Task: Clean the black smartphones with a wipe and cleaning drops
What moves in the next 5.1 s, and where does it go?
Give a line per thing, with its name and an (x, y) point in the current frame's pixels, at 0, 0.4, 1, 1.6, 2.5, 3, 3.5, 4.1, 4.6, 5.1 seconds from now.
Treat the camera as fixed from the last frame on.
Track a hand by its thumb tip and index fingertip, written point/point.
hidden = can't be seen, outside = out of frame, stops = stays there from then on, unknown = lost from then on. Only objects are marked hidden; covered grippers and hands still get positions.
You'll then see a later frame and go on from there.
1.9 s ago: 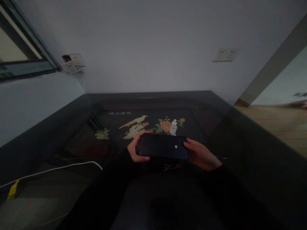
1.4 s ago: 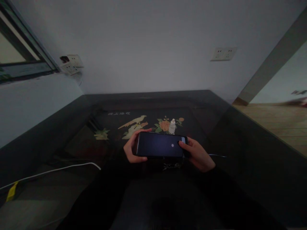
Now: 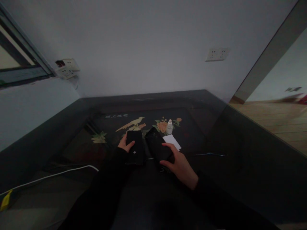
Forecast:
left hand: (134, 140)/(129, 131) (135, 141)/(129, 133) (134, 140)/(128, 134) (136, 140)/(130, 133) (165, 131)/(162, 124) (171, 129)/(167, 127) stops
right hand: (161, 161)/(162, 145) (158, 163)/(161, 156) (160, 163)/(156, 152) (159, 163)/(157, 151) (176, 124)/(176, 122) (169, 122)/(170, 121) (168, 122)/(167, 122) (168, 121)/(166, 122) stops

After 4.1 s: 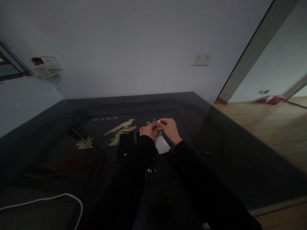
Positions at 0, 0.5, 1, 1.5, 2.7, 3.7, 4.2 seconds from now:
white dropper cap of small bottle: (159, 123) (159, 122) (158, 122) (159, 121) (165, 134) (160, 118) (160, 123)
right hand: (158, 123)/(156, 123) (159, 123)/(155, 121) (157, 124)/(157, 121) (157, 123)/(156, 122) (165, 133)/(165, 134) (161, 117)/(159, 116) (156, 122)/(159, 122)

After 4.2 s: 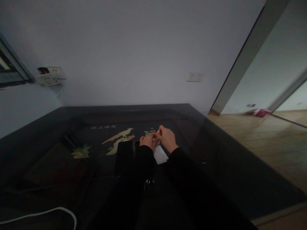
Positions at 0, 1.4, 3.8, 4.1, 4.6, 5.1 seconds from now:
black phone case with charm: hidden (145, 158) hidden (151, 169) (151, 175) (150, 170)
white wipe: (161, 155) (168, 163) (153, 154) (154, 154) (150, 163) (156, 158)
left hand: (158, 139)/(156, 137) (138, 158)/(136, 150) unknown
right hand: (155, 132)/(158, 132) (166, 159)/(163, 154) (154, 154)/(150, 149) (153, 155)/(154, 154) (145, 166)/(147, 165) (151, 161)/(154, 161)

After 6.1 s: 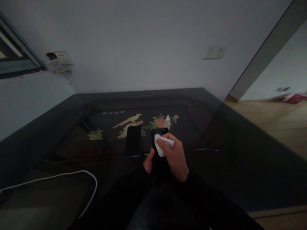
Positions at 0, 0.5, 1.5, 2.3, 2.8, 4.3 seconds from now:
black phone case with charm: (160, 157) (159, 155) (148, 143) (147, 144) (153, 147) (148, 144)
white wipe: (163, 143) (161, 145) (151, 153) (150, 158) (154, 150) (150, 161)
left hand: (155, 147)/(160, 144) (153, 148)/(158, 144) (139, 139)/(151, 134) (137, 138)/(151, 136) (145, 143)/(153, 138) (136, 137)/(153, 136)
right hand: (157, 140)/(160, 144) (157, 140)/(159, 144) (148, 152)/(148, 155) (146, 156)/(146, 159) (150, 148)/(151, 151) (145, 158)/(147, 162)

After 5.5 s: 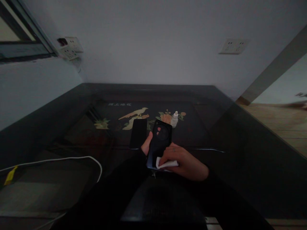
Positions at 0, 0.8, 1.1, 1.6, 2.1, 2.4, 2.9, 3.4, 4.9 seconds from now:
black phone case with charm: (159, 145) (158, 142) (156, 142) (157, 143) (157, 143) (161, 148) (159, 147) (159, 148) (160, 159)
white wipe: (166, 164) (173, 144) (167, 149) (167, 150) (165, 146) (163, 133) (168, 150) (163, 135) (167, 134)
left hand: (152, 131)/(165, 131) (155, 133)/(157, 129) (155, 135)/(151, 126) (154, 135)/(151, 127) (154, 136)/(152, 127) (159, 141)/(156, 130) (155, 139)/(151, 128) (156, 140)/(154, 127) (154, 136)/(172, 147)
right hand: (161, 168)/(157, 170) (168, 143)/(168, 146) (164, 150)/(163, 150) (165, 150)/(163, 148) (164, 148)/(163, 146) (161, 134)/(161, 133) (167, 152)/(164, 150) (161, 136)/(160, 136) (167, 134)/(164, 134)

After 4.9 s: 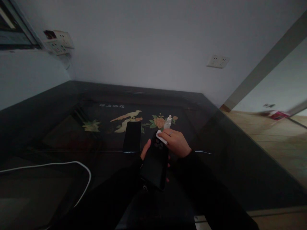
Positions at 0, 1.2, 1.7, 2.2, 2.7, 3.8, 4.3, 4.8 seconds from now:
black phone case with charm: (155, 162) (155, 159) (155, 160) (156, 155) stops
white wipe: (161, 137) (167, 131) (162, 136) (159, 143) (155, 166) (152, 173) (153, 173) (161, 157)
left hand: (150, 139)/(167, 150) (150, 138)/(169, 150) (151, 139)/(168, 152) (152, 139)/(166, 144) (152, 138)/(167, 143) (154, 141)/(167, 145) (151, 144)/(161, 141) (153, 139)/(167, 143)
right hand: (161, 137)/(159, 137) (165, 133)/(162, 132) (162, 138)/(158, 136) (156, 147)/(154, 146) (155, 160)/(151, 158) (152, 168)/(148, 166) (152, 170)/(149, 168) (158, 160)/(154, 159)

